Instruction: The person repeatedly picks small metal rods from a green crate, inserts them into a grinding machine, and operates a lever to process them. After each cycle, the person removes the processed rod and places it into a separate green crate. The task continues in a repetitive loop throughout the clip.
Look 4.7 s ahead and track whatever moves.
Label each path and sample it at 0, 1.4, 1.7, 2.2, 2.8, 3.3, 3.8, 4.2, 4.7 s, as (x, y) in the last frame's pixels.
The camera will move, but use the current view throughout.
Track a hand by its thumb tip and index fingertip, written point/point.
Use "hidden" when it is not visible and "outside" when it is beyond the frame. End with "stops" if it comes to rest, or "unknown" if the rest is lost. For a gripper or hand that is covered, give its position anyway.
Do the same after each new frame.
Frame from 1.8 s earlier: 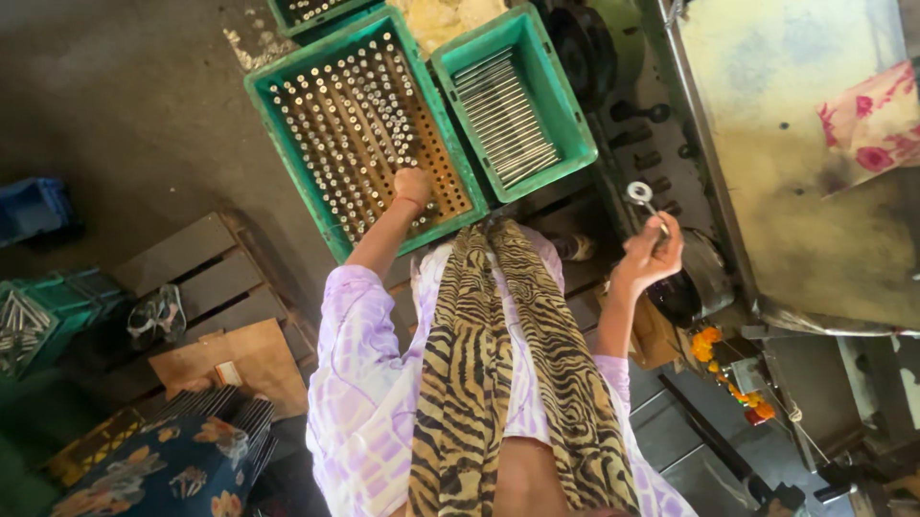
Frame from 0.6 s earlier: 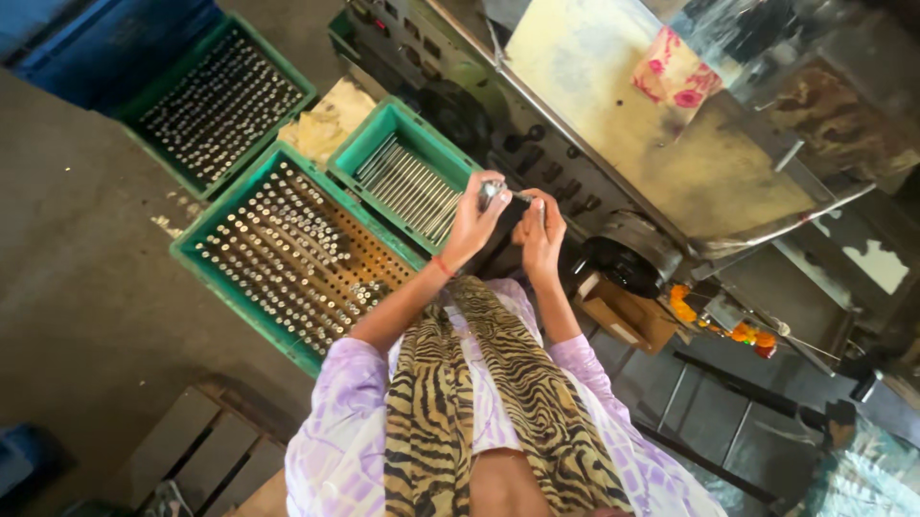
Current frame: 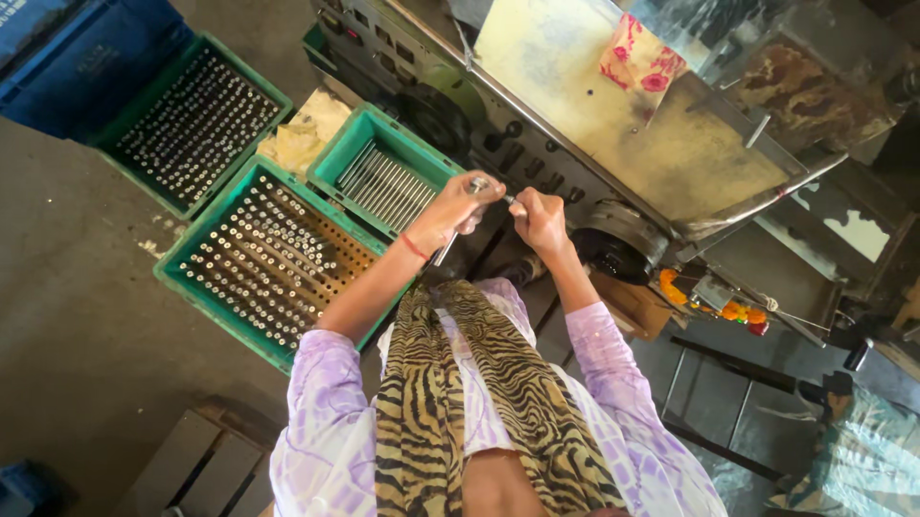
ring-headed metal driving dog: (492, 191) (518, 206) (496, 211) (386, 206) (611, 75) outside hidden hidden hidden
small steel rod: (456, 227) (491, 215) (461, 257) (399, 236) (571, 127) (716, 10) (698, 7) (692, 13) (689, 14)
long steel machine lever: hidden outside outside outside outside outside (919, 169) (917, 170) (911, 173)
left hand: (502, 189)/(496, 191) (532, 202)/(520, 205) (487, 203)/(481, 210) (378, 187)/(382, 210) (613, 72)/(608, 72) outside outside outside outside
right hand: (507, 201)/(520, 202) (547, 233)/(556, 248) (515, 234)/(527, 245) (556, 246)/(567, 263) (761, 173)/(762, 191) outside outside stops

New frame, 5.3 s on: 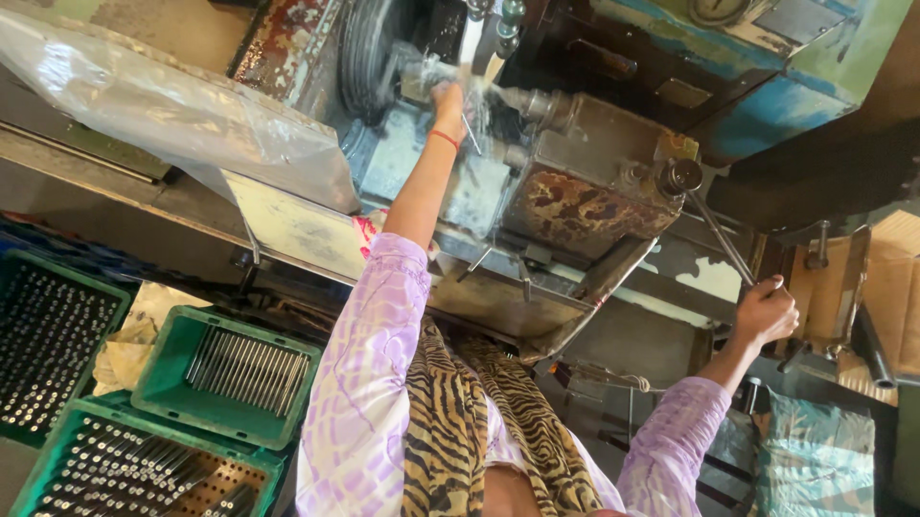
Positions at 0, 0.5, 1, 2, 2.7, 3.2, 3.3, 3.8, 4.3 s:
ring-headed metal driving dog: hidden (433, 64) (453, 55) (417, 72) (423, 38) (320, 281) (309, 310) (226, 382) (204, 409)
small steel rod: hidden (464, 90) (487, 79) (452, 83) (454, 94) (299, 307) (276, 333) (221, 380) (204, 409)
small steel rod: (469, 131) (472, 113) (494, 87) (465, 83) (480, 88) hidden hidden hidden hidden
long steel machine lever: (723, 238) (719, 243) (724, 240) (725, 241) (737, 253) hidden hidden hidden hidden
left hand: (463, 64)/(462, 65) (467, 57)/(449, 44) (491, 45)/(478, 41) (458, 47)/(429, 38) (460, 41)/(452, 54) (341, 283)/(325, 290) (325, 312)/(302, 310) (232, 353)/(244, 377) (209, 378)/(217, 405)
right hand: (783, 270)/(768, 288) (777, 276)/(759, 296) (788, 269)/(774, 286) (779, 271)/(767, 290) (639, 385)/(616, 387) (571, 376)/(556, 376) (548, 355)/(535, 355) (256, 363)/(257, 374) (213, 399)/(215, 393)

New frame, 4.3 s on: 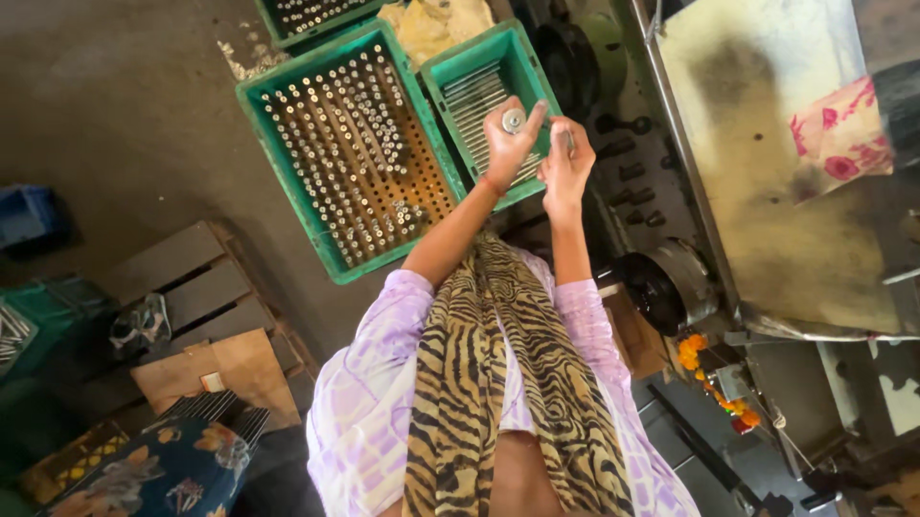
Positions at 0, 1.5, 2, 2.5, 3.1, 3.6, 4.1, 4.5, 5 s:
ring-headed metal driving dog: (523, 122) (616, 211) (584, 184) (589, 169) (605, 178) (597, 165) (614, 188) (628, 207) (627, 208)
small steel rod: hidden hidden (459, 142) (555, 174) (576, 178) (578, 162) (587, 186) (570, 214) (575, 227)
left hand: (546, 101)/(522, 129) (423, 174)/(424, 178) (454, 114)/(464, 104) (583, 184)/(603, 131) (609, 187)/(614, 164) (613, 177)/(602, 167) (632, 201)/(622, 188) (637, 217)/(630, 208) (645, 212)/(632, 203)
right hand: (561, 119)/(551, 117) (626, 226)/(631, 221) (599, 198)/(602, 191) (608, 188)/(607, 179) (617, 203)/(619, 194) (631, 196)/(607, 204) (631, 214)/(636, 209) (618, 240)/(606, 248) (626, 243)/(610, 252)

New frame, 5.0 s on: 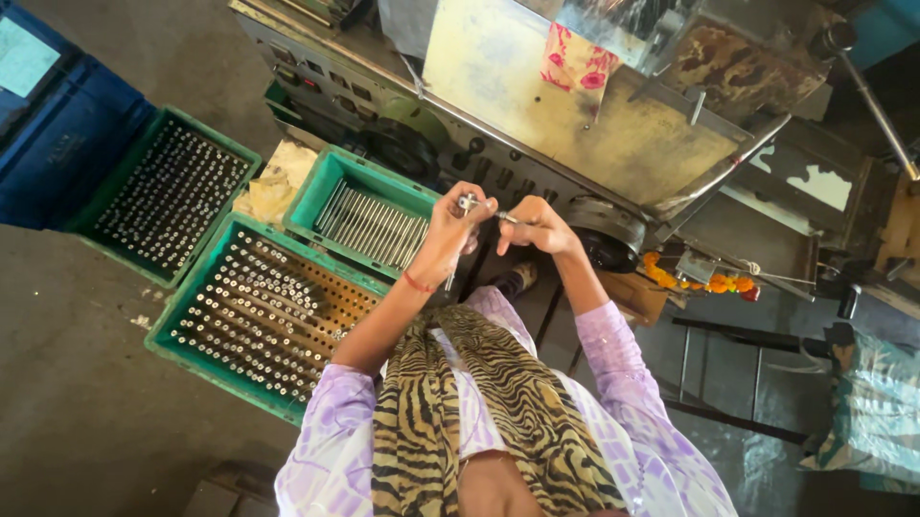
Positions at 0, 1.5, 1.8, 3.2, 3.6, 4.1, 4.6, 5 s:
ring-headed metal driving dog: (482, 208) (527, 111) (618, 63) hidden hidden outside outside outside
small steel rod: (457, 248) (507, 163) (582, 114) (617, 12) (617, 4) outside outside outside
long steel machine lever: (877, 112) (877, 112) (877, 112) (841, 143) stops
left hand: (492, 201)/(481, 203) (531, 110)/(525, 111) (621, 63)/(615, 61) outside outside outside outside outside

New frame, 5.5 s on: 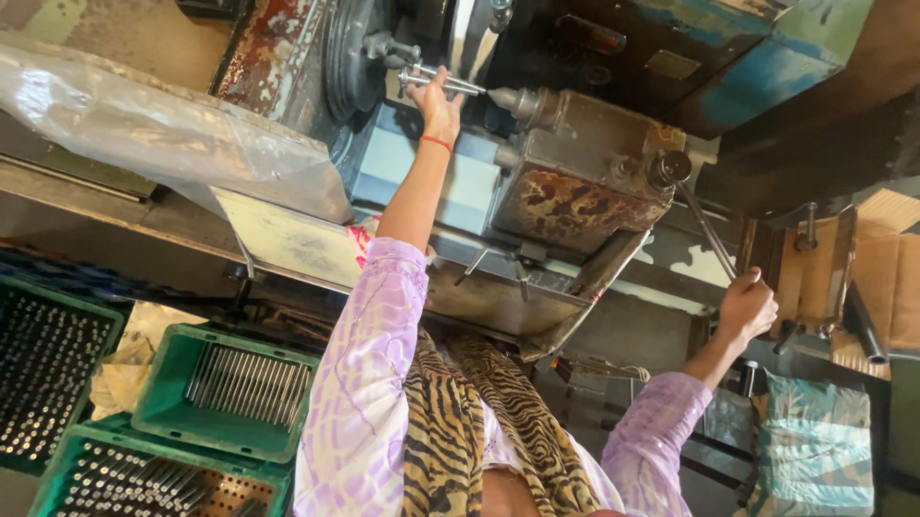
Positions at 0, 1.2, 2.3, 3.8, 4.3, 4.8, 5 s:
ring-headed metal driving dog: (408, 79) (413, 34) (245, 368) (363, 382) (352, 399) (345, 402) (325, 409)
small steel rod: (443, 86) (452, 86) (241, 364) (292, 413) hidden hidden hidden
small steel rod: (451, 80) (473, 89) hidden hidden hidden hidden hidden
left hand: (445, 54)/(412, 50) (444, 44)/(432, 48) (254, 338)/(258, 365) (293, 425)/(296, 422) (272, 477)/(269, 477) (241, 480)/(242, 482) (196, 478)/(201, 485)
right hand: (760, 258)/(752, 275) (633, 369)/(615, 367) (271, 366)/(275, 375) (380, 393)/(386, 380) (368, 410)/(371, 396) (361, 410)/(362, 398) (342, 416)/(342, 403)

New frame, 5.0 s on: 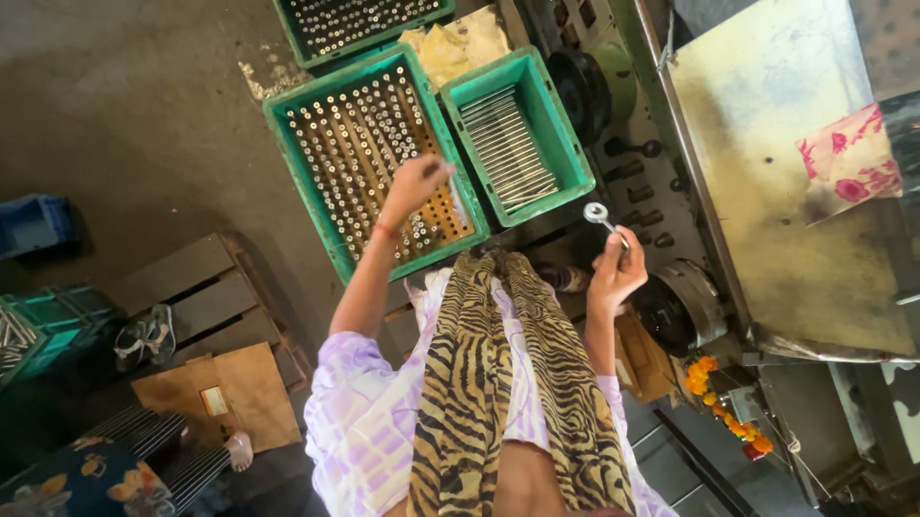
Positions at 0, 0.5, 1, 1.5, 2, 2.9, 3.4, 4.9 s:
ring-headed metal driving dog: (602, 218) (595, 181) (595, 191) (603, 198) (624, 201) (597, 205) (525, 114) hidden
small steel rod: (457, 198) (568, 188) (573, 189) (579, 195) (569, 222) (540, 234) (513, 162) outside
left hand: (452, 169)/(443, 177) (589, 186)/(596, 162) (598, 204)/(599, 184) (620, 205)/(613, 195) (632, 207)/(624, 204) (592, 194)/(585, 198) (528, 104)/(517, 123) outside
right hand: (614, 235)/(618, 228) (611, 200)/(614, 190) (627, 200)/(601, 215) (624, 219)/(628, 216) (626, 240)/(622, 251) (614, 240)/(617, 254) (735, 287)/(727, 297) outside

